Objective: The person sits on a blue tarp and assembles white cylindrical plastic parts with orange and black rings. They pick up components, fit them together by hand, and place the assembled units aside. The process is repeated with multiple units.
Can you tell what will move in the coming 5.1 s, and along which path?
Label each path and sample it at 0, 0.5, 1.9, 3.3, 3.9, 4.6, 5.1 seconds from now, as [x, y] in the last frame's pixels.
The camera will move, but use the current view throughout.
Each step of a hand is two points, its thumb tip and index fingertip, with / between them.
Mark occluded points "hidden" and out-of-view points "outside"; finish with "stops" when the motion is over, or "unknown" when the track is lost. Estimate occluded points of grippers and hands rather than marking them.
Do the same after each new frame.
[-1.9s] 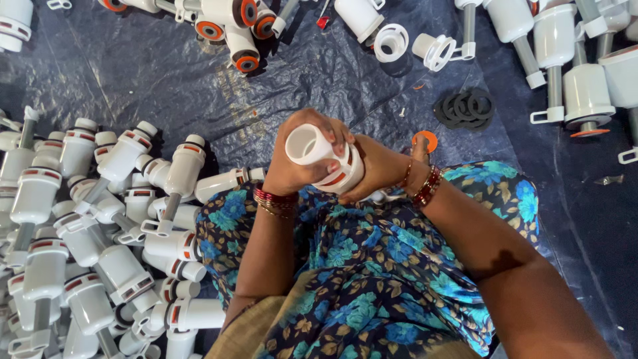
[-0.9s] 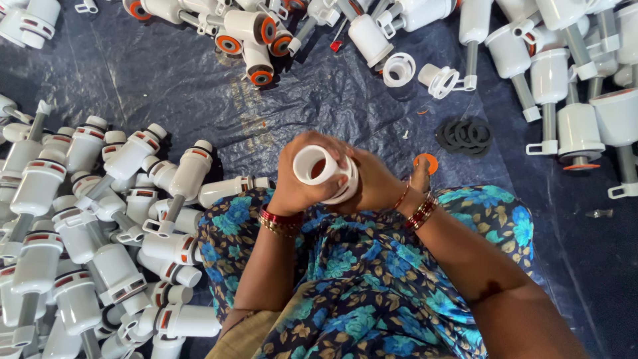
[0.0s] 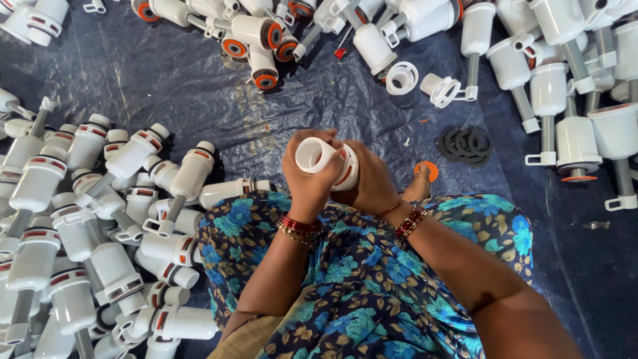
white flush valve with slotted base and grey stem: [331, 164] [338, 194] [330, 152] [324, 147] [330, 144] [53, 169] outside
black rubber ring: hidden hidden hidden [325, 151] [329, 147] [118, 153] outside
left hand: [338, 154]/[327, 140] [352, 202]/[339, 174] [359, 157]/[342, 135] [327, 148]/[336, 121] [353, 153]/[329, 122] [208, 123]/[143, 140] [272, 124]/[191, 126]
right hand: [323, 190]/[337, 146] [336, 219]/[335, 165] [471, 140]/[481, 138] [350, 153]/[345, 124] [355, 146]/[347, 129] [373, 134]/[378, 122] [365, 145]/[372, 135]

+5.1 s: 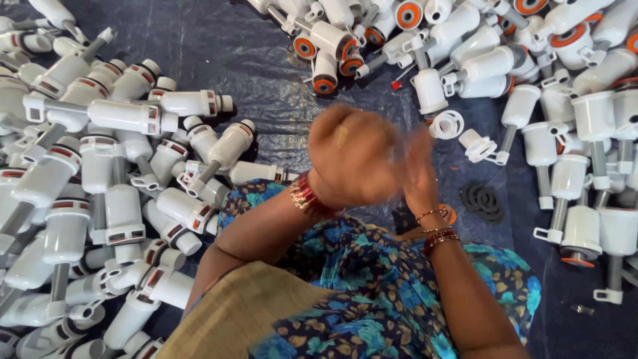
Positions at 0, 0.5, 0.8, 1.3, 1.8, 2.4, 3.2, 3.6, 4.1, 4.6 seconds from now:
left hand: [420, 132]/[434, 116] [338, 42]/[327, 40] [337, 51]/[329, 48] [368, 105]/[318, 57] [372, 104]/[339, 74] [331, 24]/[321, 47] [326, 33]/[318, 46] [381, 130]/[368, 84] [356, 192]/[352, 186] [365, 203]/[360, 192]

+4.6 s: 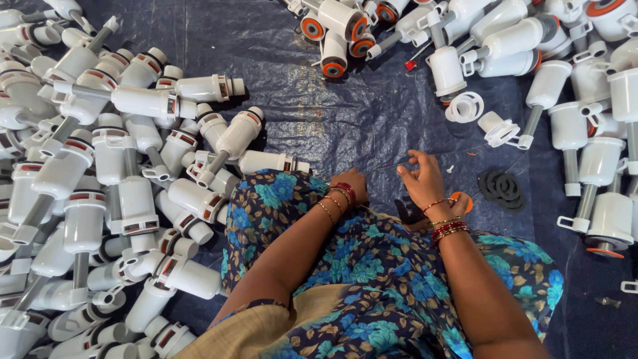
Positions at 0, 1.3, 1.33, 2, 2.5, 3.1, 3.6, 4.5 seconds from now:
white valve body with orange seal and grey stem: [447, 72] [447, 72] [447, 72] [447, 72] [447, 72] [447, 72] [450, 45] [425, 155]
white slotted threaded base cap: [464, 108] [464, 108] [464, 108] [464, 108] [464, 108] [470, 102] [475, 110] [486, 126]
left hand: [365, 196]/[360, 184] [367, 197]/[360, 185] [367, 197]/[360, 185] [366, 197]/[360, 184] [367, 198]/[360, 187] [368, 196]/[363, 184] [380, 193]/[377, 179] [395, 189]/[380, 160]
right hand: [399, 169]/[411, 153] [399, 168]/[410, 152] [399, 168]/[410, 152] [398, 169]/[409, 153] [402, 167]/[414, 150] [451, 123]/[469, 99] [437, 93]/[473, 76] [423, 154]/[414, 159]

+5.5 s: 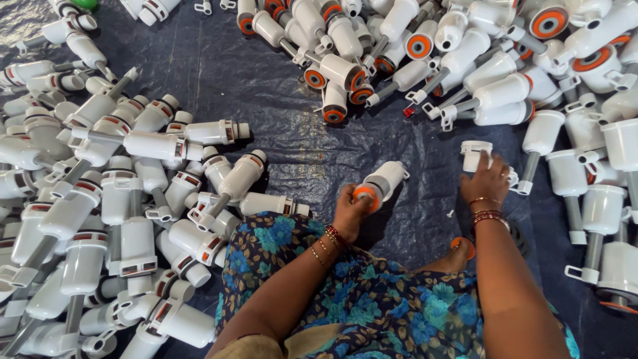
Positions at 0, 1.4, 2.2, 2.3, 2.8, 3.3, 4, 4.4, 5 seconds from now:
white valve body with orange seal and grey stem: [383, 182] [387, 175] [385, 223] stops
left hand: [367, 192]/[365, 188] [360, 185]/[365, 185] outside/[480, 343] outside [413, 260]/[416, 246] [362, 211]/[357, 196] [365, 213]/[357, 198] [362, 210]/[355, 195] [361, 209]/[353, 197]
right hand: [464, 178]/[485, 153] [467, 183]/[484, 169] outside outside [415, 295]/[456, 250] [388, 312]/[390, 297] [375, 300]/[428, 265] [418, 189]/[446, 160] outside/[151, 348]

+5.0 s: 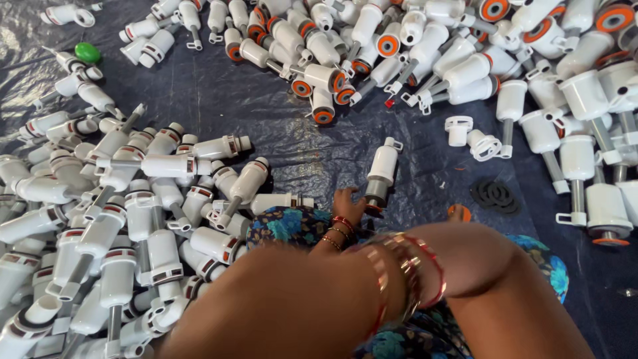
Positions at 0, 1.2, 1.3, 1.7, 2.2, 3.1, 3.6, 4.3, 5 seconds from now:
white valve body with orange seal and grey stem: [383, 167] [391, 148] [391, 147] [395, 140] [395, 144] [366, 142] [367, 153] [389, 170] [418, 160]
white slotted threaded base cap: [459, 131] [459, 131] [459, 131] [459, 131] [459, 131] [460, 130] [521, 49] [428, 40] [424, 179]
left hand: [364, 198]/[355, 189] [378, 206]/[364, 189] [377, 200]/[363, 187] [372, 182]/[364, 178] [378, 221]/[383, 202] [379, 214]/[377, 210] [387, 205]/[383, 201] [384, 211]/[386, 201] [377, 192]/[380, 184]
right hand: [251, 271]/[211, 239] [473, 195]/[503, 179] [475, 194]/[507, 180] [474, 201]/[503, 190] [477, 185]/[503, 181] [461, 161]/[466, 153] [516, 116]/[550, 100] [466, 78]/[453, 50] [420, 192]/[409, 187]

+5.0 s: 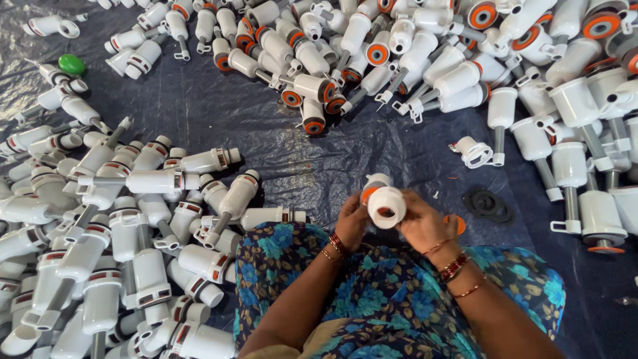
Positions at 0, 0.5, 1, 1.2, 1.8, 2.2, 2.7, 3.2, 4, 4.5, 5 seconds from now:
white slotted threaded base cap: [387, 206] [387, 216] [385, 213] [385, 215] [383, 220] [384, 219] [383, 220] [381, 227] [382, 223] [380, 247] [377, 239]
left hand: [366, 201]/[370, 193] [373, 202]/[383, 197] [371, 201]/[379, 196] [372, 203]/[378, 196] [375, 205]/[381, 198] [377, 207]/[382, 198] [376, 207]/[376, 200] [382, 215]/[380, 204] [378, 210]/[375, 202] [381, 233]/[380, 224] [381, 227]/[370, 221]
right hand: [409, 199]/[397, 194] [411, 198]/[397, 196] [398, 203]/[393, 195] [398, 204]/[393, 197] [392, 209]/[393, 200] [390, 209]/[392, 200] [389, 210]/[391, 199] [380, 219]/[388, 207] [388, 214]/[391, 206] [380, 234]/[387, 222] [380, 227]/[385, 224]

